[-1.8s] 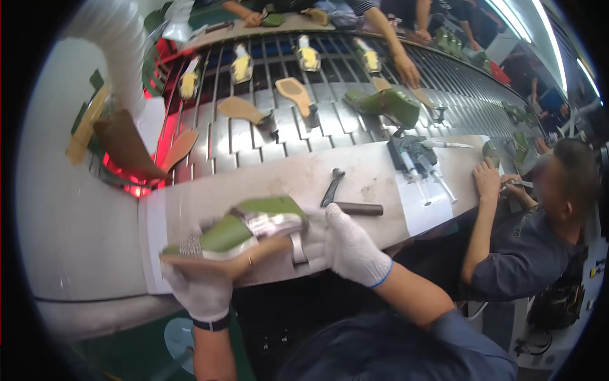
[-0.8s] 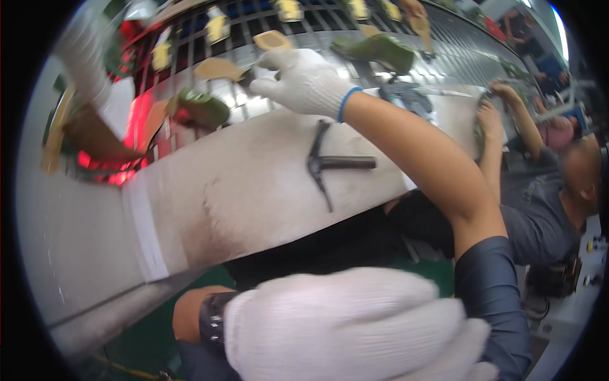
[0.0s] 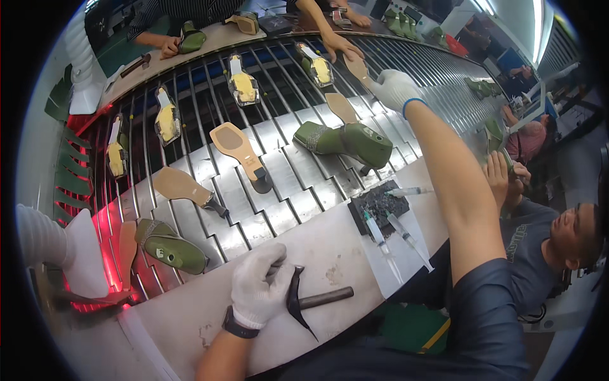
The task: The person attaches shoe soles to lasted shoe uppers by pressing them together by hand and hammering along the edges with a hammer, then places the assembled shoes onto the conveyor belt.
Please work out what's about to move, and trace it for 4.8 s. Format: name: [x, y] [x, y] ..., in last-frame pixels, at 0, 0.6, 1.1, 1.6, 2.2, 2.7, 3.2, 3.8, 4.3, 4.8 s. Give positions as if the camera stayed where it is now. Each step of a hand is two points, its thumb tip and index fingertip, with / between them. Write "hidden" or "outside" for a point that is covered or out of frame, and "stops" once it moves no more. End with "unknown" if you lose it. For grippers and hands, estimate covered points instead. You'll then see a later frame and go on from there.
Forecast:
tan sole with heel: [341, 107] [338, 105] [318, 56] [301, 62] [281, 363] [275, 320] [244, 323] [239, 316] [237, 305] [242, 304]
green lasted upper with silver trim: [316, 66] [316, 66] [316, 66] [296, 55] [220, 377] [235, 354] [232, 345] [235, 342] [237, 347] [229, 352]
left hand: [284, 262]/[281, 246] [280, 272]/[276, 259] [284, 275]/[276, 263] [283, 268]/[274, 253] [263, 369]/outside [276, 375]/[283, 368] [284, 370]/[284, 368] [280, 374]/[284, 373] [283, 379]/[287, 372] [278, 376]/[280, 374]
right hand: [372, 85]/[379, 83] [347, 129]/[356, 118] [320, 70]/[339, 60] [315, 74]/[318, 48] [249, 349]/[256, 346] [257, 299]/[254, 296] [305, 305]/[283, 294] [264, 341]/[269, 348] [252, 335]/[265, 345] [258, 341]/[262, 330]

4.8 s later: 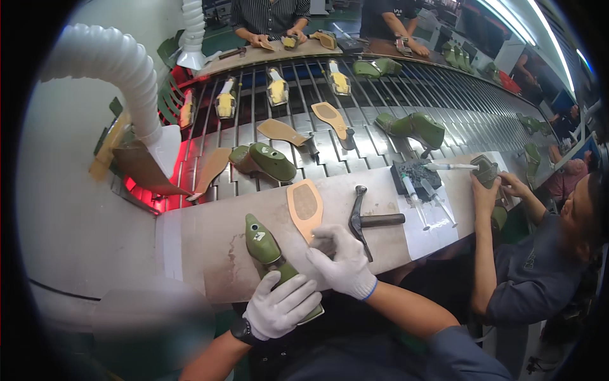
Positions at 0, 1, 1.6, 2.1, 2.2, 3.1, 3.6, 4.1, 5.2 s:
tan sole with heel: [307, 214] [333, 309] [281, 303] [282, 310] [283, 311] [283, 314] [267, 298] [289, 255] [210, 330]
green lasted upper with silver trim: [274, 259] [267, 275] [249, 282] [251, 284] [253, 285] [277, 278] [233, 273] [252, 272] [221, 299]
left hand: [308, 303]/[314, 292] [260, 257]/[252, 207] [279, 334]/[267, 240] [262, 308]/[263, 245] [269, 314]/[263, 249] [232, 285]/[268, 265] [203, 226]/[256, 233] [226, 210]/[261, 176] [177, 291]/[190, 282]
right hand: [309, 249]/[316, 242] [320, 317]/[307, 311] [283, 317]/[275, 314] [283, 322]/[277, 323] [283, 326]/[279, 327] [283, 325]/[282, 326] [270, 312]/[266, 310] [282, 251]/[271, 250] [222, 334]/[237, 339]

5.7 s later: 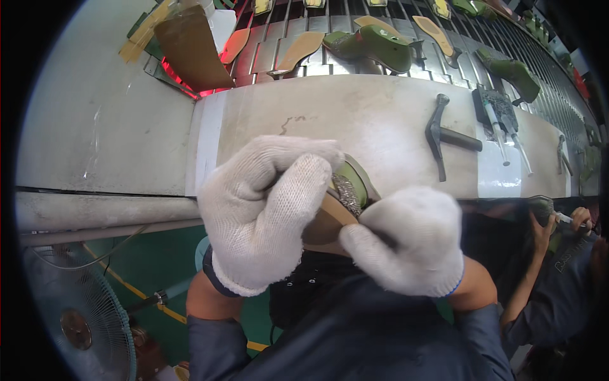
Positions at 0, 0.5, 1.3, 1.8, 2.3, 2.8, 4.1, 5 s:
tan sole with heel: [328, 224] [383, 151] [340, 193] [336, 184] [354, 180] [365, 176] [371, 175] [341, 174]
green lasted upper with silver trim: [347, 189] [364, 172] [325, 168] [320, 169] [331, 166] [341, 168] [342, 160] [332, 152]
left hand: [308, 162]/[327, 156] [296, 121]/[307, 102] [304, 89]/[353, 113] [327, 90]/[351, 110] [344, 75]/[354, 87] [363, 99]/[368, 75] [343, 109]/[333, 79] [337, 192]/[320, 151]
right hand: [346, 233]/[371, 222] [450, 175]/[421, 163] [355, 170]/[342, 139] [344, 153]/[333, 123] [340, 110]/[357, 106] [353, 117]/[365, 103] [341, 135]/[350, 101] [343, 180]/[339, 130]

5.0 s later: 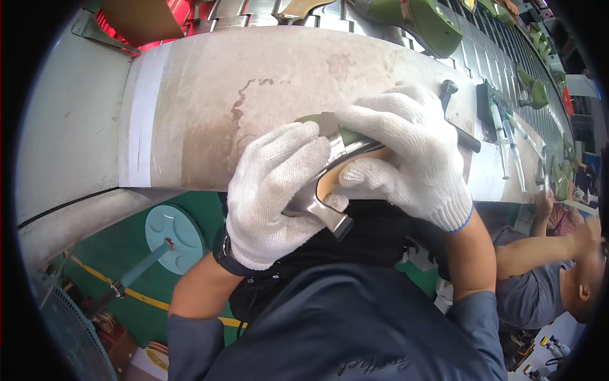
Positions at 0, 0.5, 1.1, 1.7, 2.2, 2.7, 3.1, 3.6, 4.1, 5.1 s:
tan sole with heel: [344, 173] [338, 192] [372, 154] [398, 125] [392, 126] [391, 130] [398, 129] [383, 145] [381, 151] [394, 124]
green lasted upper with silver trim: [335, 141] [329, 143] [362, 127] [380, 126] [380, 126] [376, 130] [386, 122] [376, 125] [369, 125] [384, 115]
dark cobbler's hammer: [454, 124] [454, 124] [439, 128] [466, 166] [471, 137] [468, 147] [437, 192] [396, 227] [394, 228] [478, 126]
left hand: [331, 191]/[322, 140] [346, 193]/[336, 150] [354, 186]/[358, 93] [368, 153]/[399, 78] [359, 159]/[394, 85] [361, 151]/[394, 81] [366, 148]/[391, 83] [339, 171]/[377, 91] [342, 194]/[357, 91] [380, 142]/[387, 78]
right hand: [346, 181]/[349, 110] [347, 182]/[346, 123] [450, 126]/[446, 100] [440, 162]/[448, 130] [438, 129]/[426, 113] [438, 140]/[432, 114] [406, 175]/[433, 150] [359, 200]/[380, 172] [361, 214]/[375, 188] [439, 110]/[434, 90]

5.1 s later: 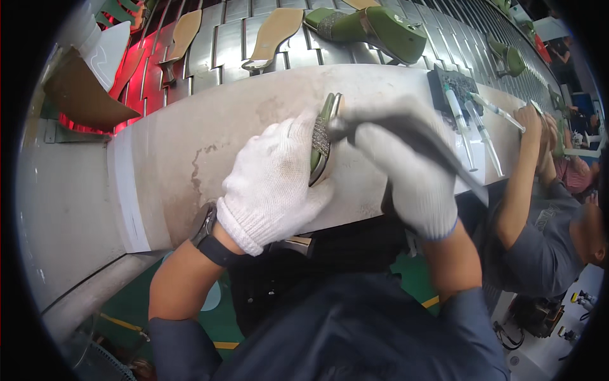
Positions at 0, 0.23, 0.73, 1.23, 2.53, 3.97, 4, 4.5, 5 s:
tan sole with heel: [332, 152] [351, 157] [308, 195] [352, 261] [293, 175] [307, 189] [307, 190] [298, 180] [301, 177]
green lasted upper with silver trim: [320, 148] [334, 156] [286, 164] [324, 209] [265, 173] [275, 173] [274, 174] [272, 174] [274, 170]
dark cobbler's hammer: [404, 138] [391, 90] [419, 167] [490, 237] [375, 274] [353, 109] [355, 110] [382, 278] [393, 218]
left hand: [323, 174]/[314, 109] [318, 187]/[325, 113] [335, 215]/[316, 87] [358, 236]/[386, 195] [298, 222]/[288, 216] [302, 220]/[298, 218] [300, 219]/[296, 218] [305, 222]/[296, 214] [328, 224]/[301, 205]
right hand: [358, 135]/[351, 114] [365, 79]/[355, 77] [391, 184]/[384, 147] [413, 343]/[452, 274] [325, 286]/[326, 261] [291, 146]/[286, 141] [292, 149]/[288, 147] [329, 289]/[317, 271] [343, 246]/[333, 212]

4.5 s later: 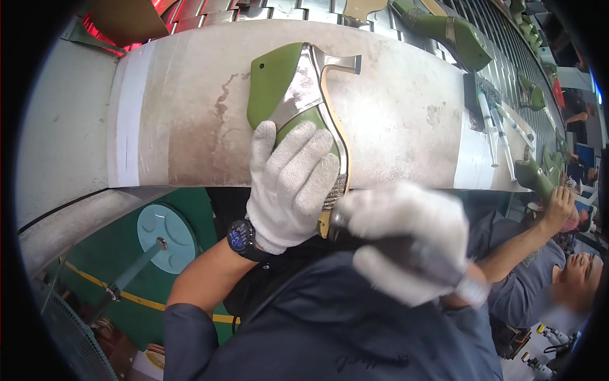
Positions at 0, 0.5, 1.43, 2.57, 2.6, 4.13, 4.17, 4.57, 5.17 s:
tan sole with heel: [338, 129] [342, 126] [360, 153] outside outside hidden hidden hidden hidden
green lasted upper with silver trim: [297, 124] [301, 120] [311, 136] outside outside outside stops
dark cobbler's hammer: [404, 250] [422, 190] [413, 67] [403, 123] stops
tan sole with heel: [433, 9] [433, 9] [433, 9] [433, 9] [433, 9] outside outside outside [288, 125]
green lasted upper with yellow underside: outside outside outside outside outside outside outside hidden [217, 142]
left hand: [330, 178]/[335, 161] [352, 185]/[344, 151] [355, 195]/[354, 184] [313, 150]/[310, 121] [315, 148]/[311, 121] [275, 165]/[265, 153] [279, 167]/[272, 151] [283, 150]/[276, 133] [249, 128]/[208, 96]
right hand: [363, 249]/[362, 223] [386, 202]/[381, 163] [349, 81]/[349, 75] outside outside outside outside outside [272, 143]/[267, 143]

